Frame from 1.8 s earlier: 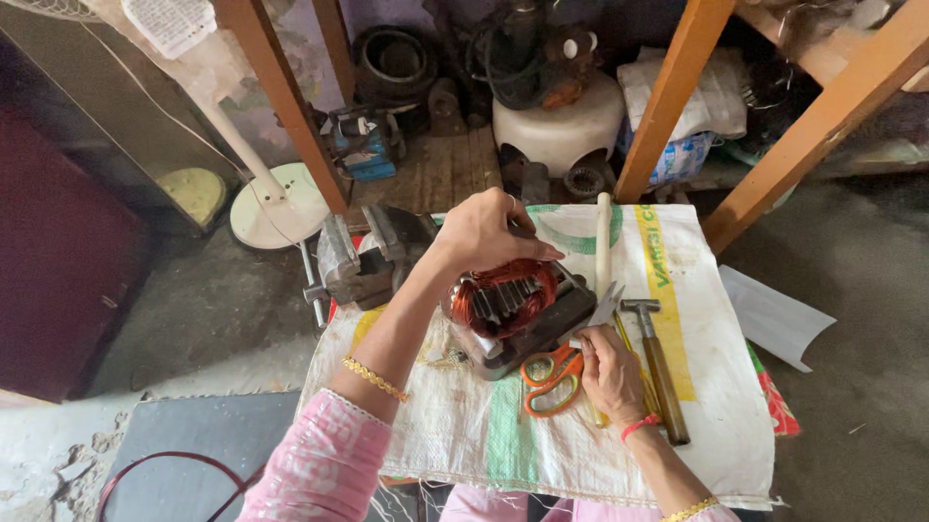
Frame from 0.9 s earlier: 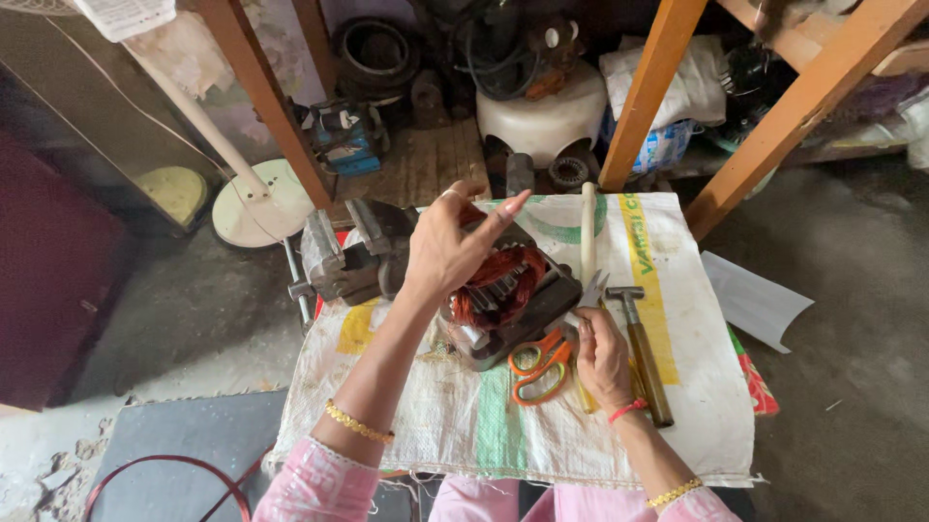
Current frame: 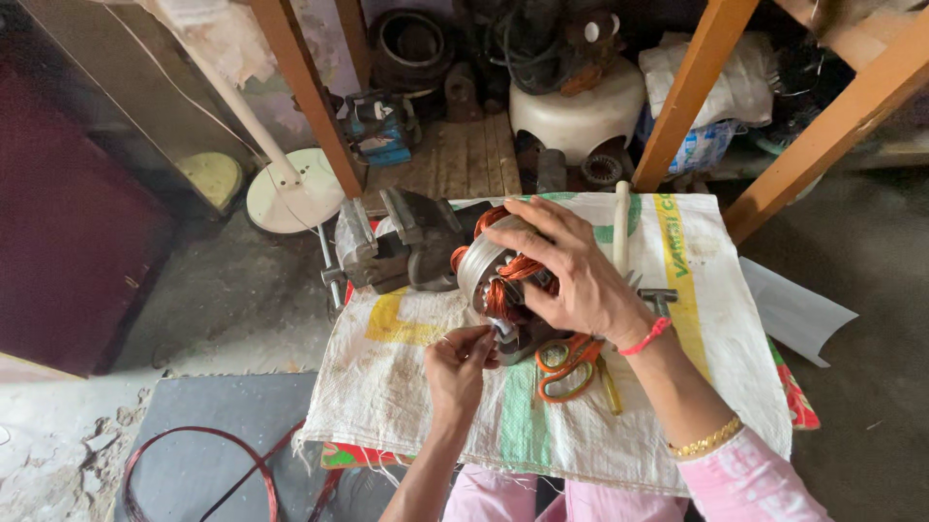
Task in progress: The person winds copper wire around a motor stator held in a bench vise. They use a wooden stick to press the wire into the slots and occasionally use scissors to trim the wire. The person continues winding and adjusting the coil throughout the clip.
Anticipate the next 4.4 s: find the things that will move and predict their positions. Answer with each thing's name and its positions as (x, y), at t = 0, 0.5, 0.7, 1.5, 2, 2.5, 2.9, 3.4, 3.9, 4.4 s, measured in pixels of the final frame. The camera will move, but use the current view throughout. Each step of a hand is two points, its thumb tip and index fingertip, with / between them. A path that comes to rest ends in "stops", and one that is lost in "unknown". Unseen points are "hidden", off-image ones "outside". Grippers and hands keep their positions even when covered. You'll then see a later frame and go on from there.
motor stator with copper windings: (505, 264) (501, 262) (502, 261) (496, 257) (503, 261) (504, 261) (525, 265) stops
left hand: (489, 335)/(491, 328) (506, 355)/(508, 359) (475, 322)/(474, 314) (519, 321)/(506, 311) (525, 356)/(516, 363) (455, 343)/(460, 343) (533, 220)/(507, 190) (552, 227)/(534, 215) stops
right hand: (528, 283)/(498, 225) (533, 263)/(488, 215) (526, 260)/(489, 213) (516, 234)/(475, 199) (537, 255)/(497, 210) (542, 260)/(504, 209) (572, 307)/(587, 276) (531, 325)/(538, 325) (590, 337)/(595, 338) (652, 332)/(642, 332)

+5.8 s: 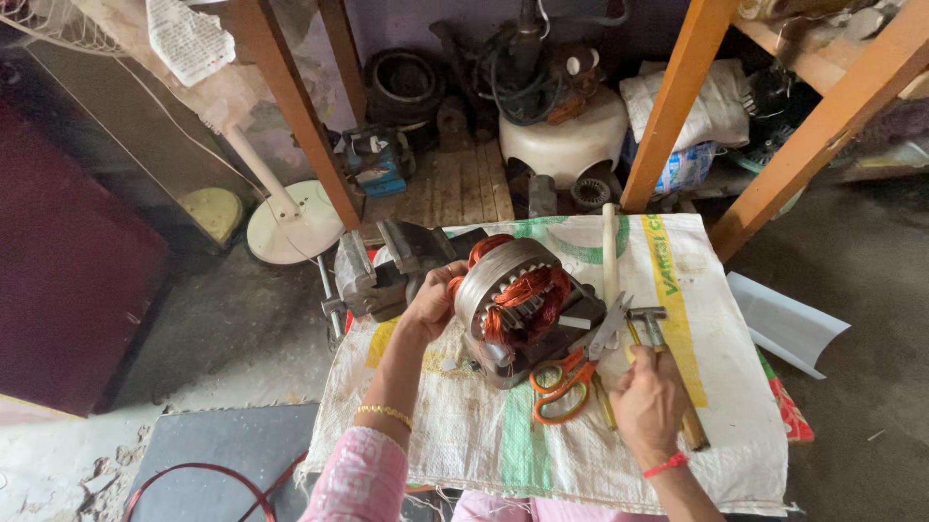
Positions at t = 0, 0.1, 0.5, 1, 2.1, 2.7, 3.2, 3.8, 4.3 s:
small flat wooden stick: (634, 336) (634, 330) hidden hidden hidden (544, 307) (565, 301) (536, 302) hidden
left hand: (478, 282)/(483, 269) (479, 285)/(489, 266) (484, 279)/(490, 271) (496, 277)/(506, 267) (484, 267)/(500, 252) (489, 269)/(506, 255) stops
right hand: (627, 369)/(631, 345) (646, 352)/(642, 327) (543, 298)/(538, 292) (551, 316)/(536, 299) (545, 320)/(538, 316) (540, 316)/(538, 311) (548, 300)/(546, 300) (542, 306)/(534, 296) (539, 307)/(524, 293)

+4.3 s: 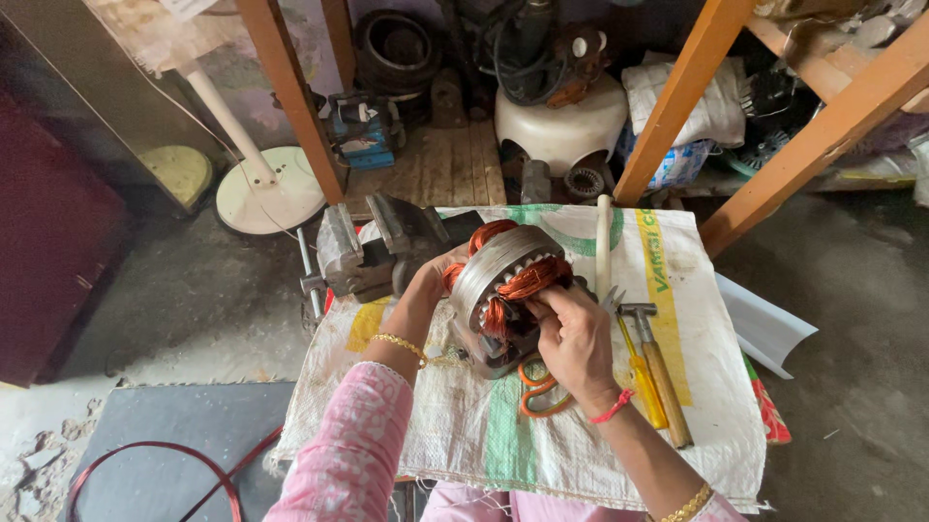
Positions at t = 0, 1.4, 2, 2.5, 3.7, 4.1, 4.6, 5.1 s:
small flat wooden stick: hidden (551, 298) hidden hidden hidden (577, 313) (559, 315) hidden
right hand: (547, 308)/(533, 292) (547, 308)/(545, 302) (540, 310)/(540, 299) (553, 321)/(541, 293) (551, 315)/(541, 286) (580, 313)/(581, 310) (568, 331)/(568, 314) (547, 336)/(533, 316)

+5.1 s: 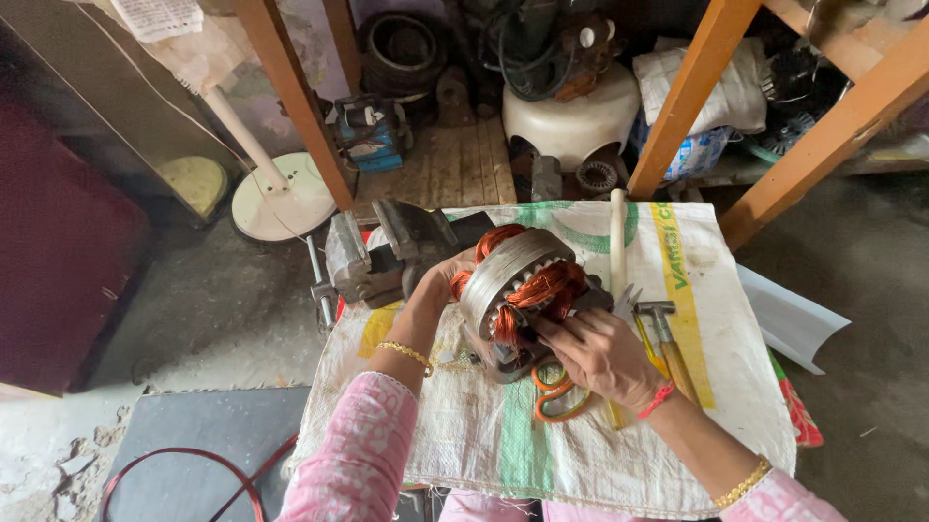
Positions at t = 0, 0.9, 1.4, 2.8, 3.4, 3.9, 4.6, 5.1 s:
left hand: (491, 272)/(507, 243) (426, 209)/(433, 177) (532, 283)/(528, 213) (496, 287)/(507, 250) (494, 280)/(504, 255) (495, 271)/(501, 256) stops
right hand: (554, 341)/(538, 321) (582, 345)/(637, 260) (511, 314)/(536, 224) (543, 318)/(537, 294) (532, 327)/(524, 303) (547, 327)/(539, 299) (536, 321)/(534, 288) (541, 327)/(540, 300)

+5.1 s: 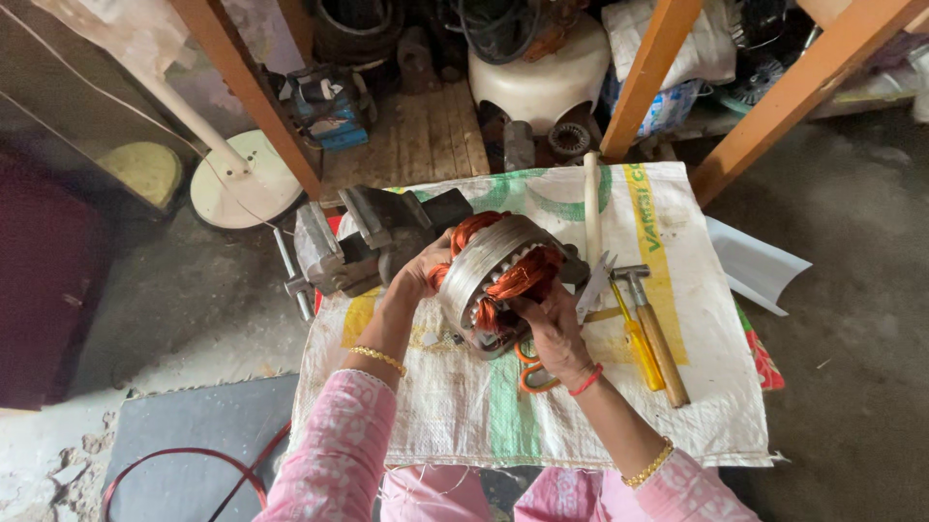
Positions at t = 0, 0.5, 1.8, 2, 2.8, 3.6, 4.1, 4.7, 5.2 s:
left hand: (475, 256)/(474, 236) (470, 258)/(468, 234) (478, 267)/(483, 257) (478, 267)/(481, 261) (480, 266)/(482, 258) (478, 268)/(482, 261) (480, 269)/(484, 259) (478, 265)/(483, 252) (477, 261)/(471, 239)
right hand: (519, 307)/(516, 280) (566, 299)/(562, 273) (535, 322)/(529, 310) (538, 318)/(527, 300) (533, 319)/(526, 304) (523, 325)/(526, 309) (520, 322)/(523, 306) (522, 320)/(528, 314) (513, 322)/(521, 310)

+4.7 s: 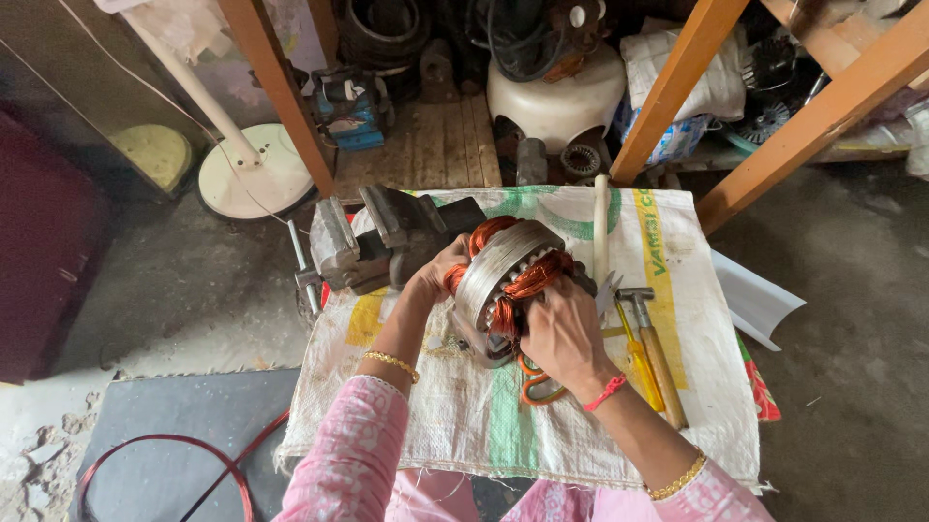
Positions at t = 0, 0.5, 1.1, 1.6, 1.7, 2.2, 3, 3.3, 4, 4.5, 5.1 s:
right hand: (538, 326)/(545, 320) (529, 327)/(539, 316) (527, 335)/(542, 326) (545, 317)/(547, 328) (535, 320)/(540, 320) (540, 330)/(541, 307) (547, 320)/(544, 307) (546, 318)/(542, 304) (537, 315)/(538, 297) (534, 321)/(540, 313) (528, 315)/(528, 293)

